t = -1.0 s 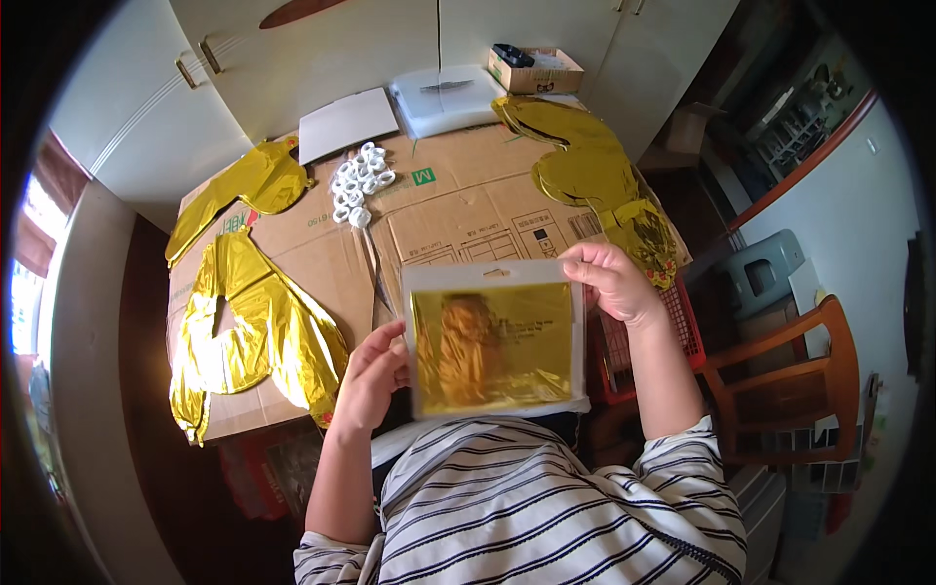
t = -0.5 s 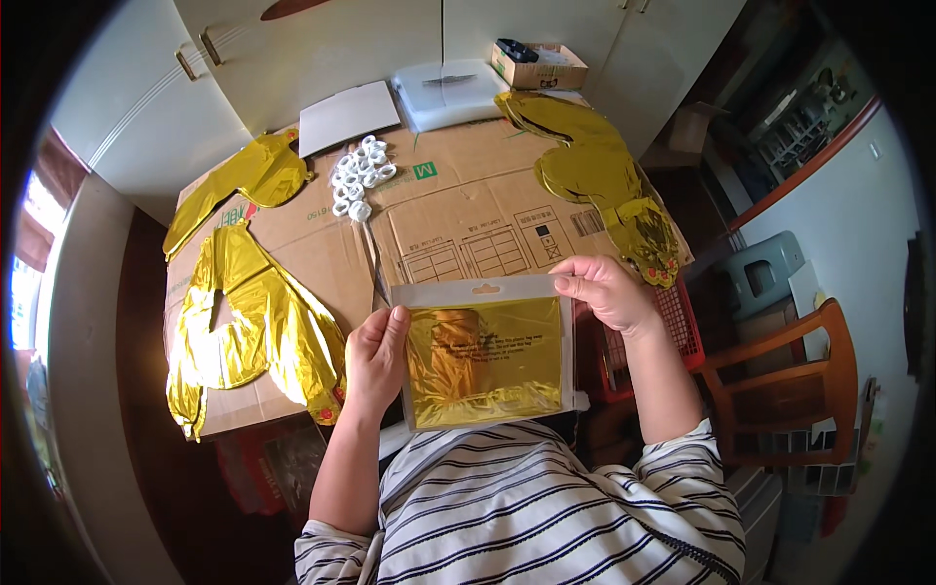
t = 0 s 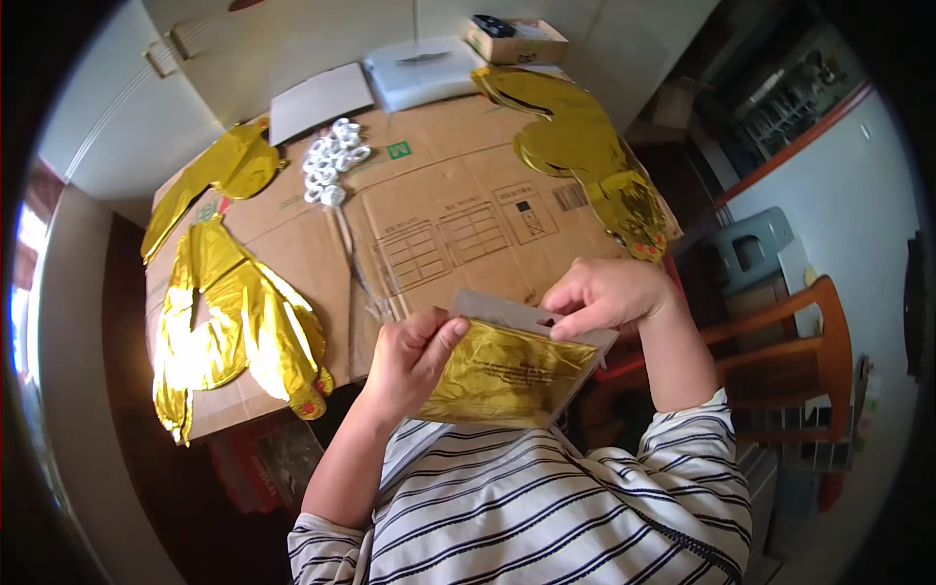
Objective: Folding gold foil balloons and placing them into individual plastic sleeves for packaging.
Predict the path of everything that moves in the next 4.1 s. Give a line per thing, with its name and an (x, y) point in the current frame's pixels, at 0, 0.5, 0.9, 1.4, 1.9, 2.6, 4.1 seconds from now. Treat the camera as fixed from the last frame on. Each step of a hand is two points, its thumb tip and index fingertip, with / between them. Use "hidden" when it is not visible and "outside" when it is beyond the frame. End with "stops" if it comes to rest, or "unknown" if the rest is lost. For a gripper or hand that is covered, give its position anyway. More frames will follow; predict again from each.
plastic sleeve with folded gold balloon: (512, 366) (741, 277) hidden hidden hidden hidden hidden
gold foil letter A balloon: (234, 310) (234, 310) (234, 310) (234, 310) (234, 310) (224, 311) (199, 324)
left hand: (459, 322)/(455, 328) (331, 384)/(340, 365) (325, 396)/(328, 383) (276, 396)/(270, 388) (317, 421)/(313, 392) (306, 386)/(293, 383) (294, 347)/(286, 330)
right hand: (556, 335)/(557, 333) (745, 304)/(744, 299) (595, 323)/(594, 323) (544, 375)/(544, 374) (335, 373)/(310, 365) (311, 377)/(302, 373) (210, 310)/(218, 310)

